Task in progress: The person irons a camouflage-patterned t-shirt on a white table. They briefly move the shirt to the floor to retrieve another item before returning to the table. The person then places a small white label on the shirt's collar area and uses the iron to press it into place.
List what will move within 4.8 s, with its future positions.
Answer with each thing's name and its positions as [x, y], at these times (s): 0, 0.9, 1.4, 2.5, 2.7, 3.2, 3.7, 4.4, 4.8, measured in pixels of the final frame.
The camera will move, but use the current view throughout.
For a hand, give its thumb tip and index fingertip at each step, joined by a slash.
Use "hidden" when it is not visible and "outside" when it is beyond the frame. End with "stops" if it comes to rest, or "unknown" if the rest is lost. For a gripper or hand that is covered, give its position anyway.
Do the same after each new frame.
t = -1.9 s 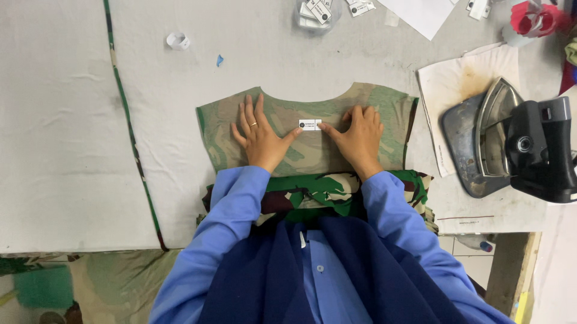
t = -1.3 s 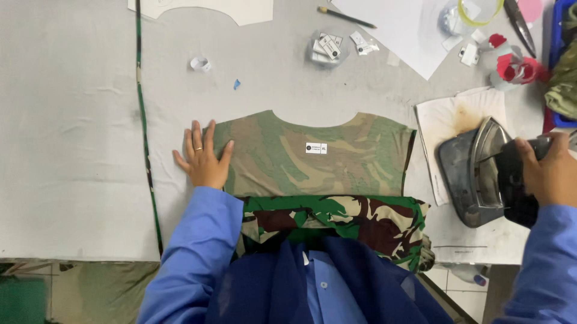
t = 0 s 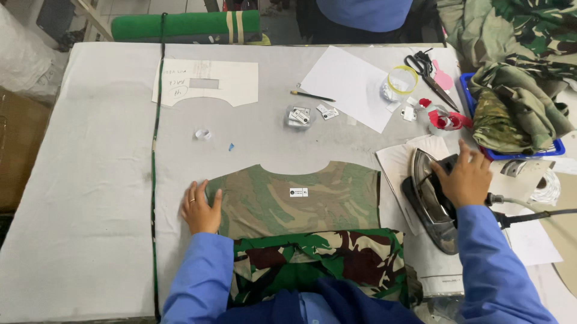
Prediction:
camouflage shirt panel: hidden hidden hidden hidden hidden hidden [310, 260] [308, 248] [304, 208]
left hand: [221, 198]/[210, 187] [306, 274]/[300, 261] [304, 285]/[298, 276] [236, 216]/[260, 220] [178, 232]/[204, 226] [269, 237]/[281, 227] [310, 282]/[300, 266] [247, 254]/[245, 252] [253, 185]/[244, 184]
right hand: [431, 171]/[456, 154] [310, 269]/[318, 262] [310, 279]/[314, 274] [358, 214]/[340, 224] [398, 213]/[377, 219] [323, 246]/[317, 245] [309, 272]/[312, 263] [367, 250]/[364, 242] [356, 180]/[362, 178]

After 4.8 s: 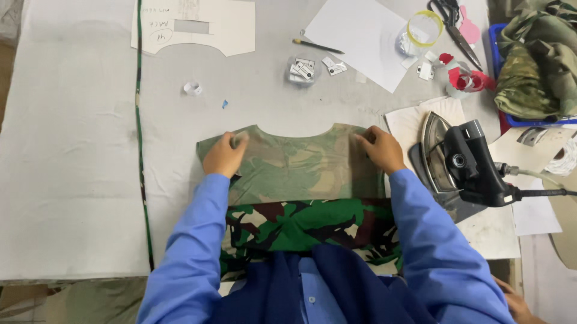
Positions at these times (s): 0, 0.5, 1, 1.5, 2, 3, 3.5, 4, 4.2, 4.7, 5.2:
black steam iron: [461, 161] [461, 161] [461, 161] [461, 161] [461, 161] [461, 161] [457, 154] [320, 152] [285, 155] [461, 177] [465, 173]
camouflage shirt panel: [302, 171] [300, 169] [280, 163] [281, 170] [293, 171] stops
small white label: hidden hidden hidden [315, 141] [304, 164] [298, 158] stops
left hand: [247, 146]/[237, 144] [240, 136]/[226, 120] [270, 161]/[265, 135] [213, 154]/[207, 143] [214, 148]/[200, 149] [290, 164]/[253, 131] [237, 143]/[220, 126] [208, 142]/[196, 129] [204, 147]/[190, 133] [218, 154]/[204, 138] [305, 245]/[295, 228]
right hand: [359, 143]/[366, 142] [355, 136]/[363, 126] [303, 77]/[307, 68] [319, 142]/[321, 137] [306, 170]/[310, 164] [307, 161]/[323, 154] [449, 133]/[471, 127] [300, 160]/[314, 146] [258, 167]/[274, 153] [467, 147]/[477, 164] [307, 231]/[314, 233]

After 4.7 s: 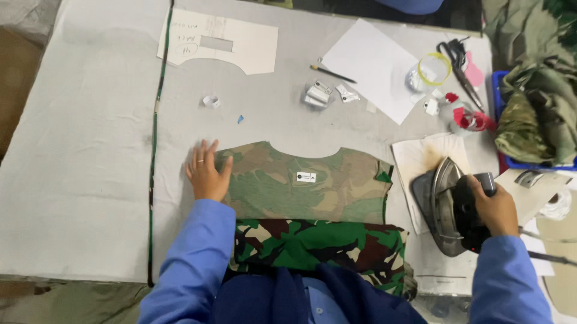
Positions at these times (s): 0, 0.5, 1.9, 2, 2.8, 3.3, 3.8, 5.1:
camouflage shirt panel: hidden [307, 243] [303, 183] stops
small white label: hidden hidden hidden hidden [318, 137] [316, 181] [308, 175] [302, 170]
left hand: [234, 164]/[221, 148] [310, 261]/[302, 244] [272, 169]/[272, 148] [286, 194]/[285, 170] [278, 216]/[270, 218] [262, 151]/[255, 148] [283, 202]/[271, 173] [237, 161]/[224, 144]
right hand: [472, 180]/[480, 196] [312, 248]/[319, 250] [337, 179]/[343, 156] [326, 203]/[329, 174] [319, 139]/[317, 135] [320, 189]/[318, 184] [320, 177]/[328, 173] [471, 184]/[488, 171]

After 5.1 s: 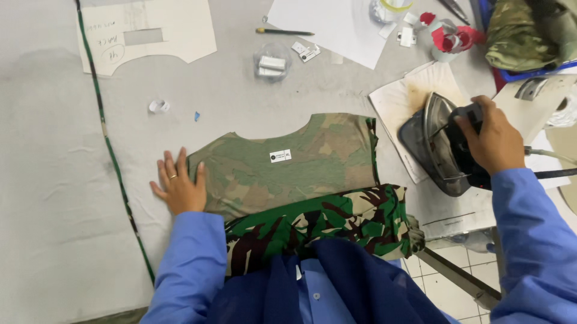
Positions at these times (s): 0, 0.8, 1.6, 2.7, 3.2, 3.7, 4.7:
black steam iron: [463, 141] [304, 149] [456, 153] stops
camouflage shirt panel: hidden hidden hidden [296, 227] [290, 209] [295, 221] [289, 203]
left hand: [204, 167]/[185, 151] [184, 173]/[173, 166] [286, 225]/[271, 214] [297, 246]/[291, 226] [257, 228]/[262, 221] [297, 247]/[288, 230] [260, 219]/[269, 211]
right hand: [461, 122]/[479, 102] [281, 152]/[283, 132] [332, 195]/[333, 178] [300, 240]/[305, 237] [323, 219]/[315, 211] [307, 240]/[305, 223] [321, 201]/[309, 198]

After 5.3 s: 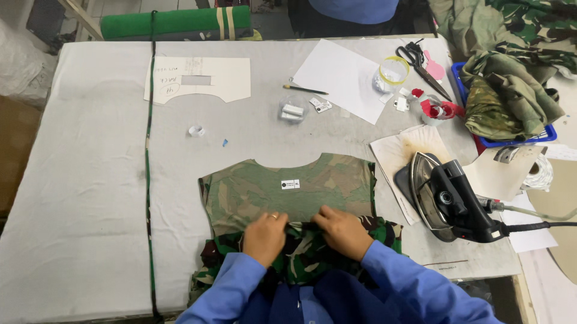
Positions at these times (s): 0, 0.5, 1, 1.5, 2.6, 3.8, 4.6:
camouflage shirt panel: [301, 229] [299, 198] [294, 198] [290, 198] stops
small white label: hidden hidden hidden hidden hidden [288, 105] [295, 165]
left hand: [280, 236]/[282, 230] [228, 182]/[228, 182] [230, 177]/[227, 182] [255, 193]/[251, 173] [263, 199]/[245, 179] [263, 199]/[245, 179] [290, 227]/[283, 225]
right hand: [331, 233]/[319, 225] [358, 163]/[357, 161] [342, 170]/[349, 169] [323, 179]/[330, 159] [300, 110]/[300, 107] [295, 112]/[297, 108] [305, 162]/[300, 157]

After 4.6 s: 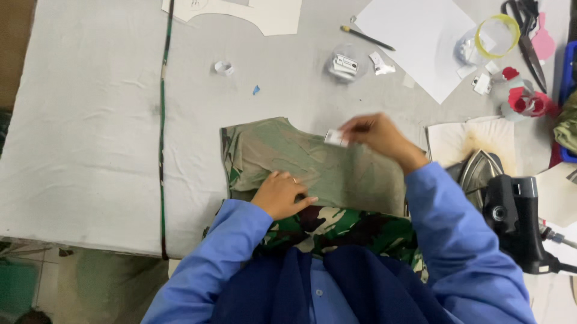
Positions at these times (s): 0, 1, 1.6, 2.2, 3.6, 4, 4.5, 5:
black steam iron: [500, 212] [500, 212] [500, 212] [489, 195] [501, 221] stops
camouflage shirt panel: hidden hidden hidden hidden [328, 221] [325, 218] [318, 201] [326, 173]
small white label: [336, 138] [322, 160] [321, 160] [321, 161] [321, 161] [321, 161] [321, 161] hidden
left hand: [314, 204]/[305, 197] [308, 170]/[278, 134] [309, 168]/[279, 135] [177, 153]/[172, 141] [327, 244]/[320, 224] [317, 221]/[314, 218] [282, 191]/[281, 178] [273, 136]/[264, 135]
right hand: [349, 136]/[344, 128] [331, 168]/[349, 169] [331, 168]/[350, 170] [485, 173]/[499, 170] [340, 222]/[343, 222] [336, 215]/[343, 217] [360, 205]/[354, 199] [390, 155]/[397, 153]

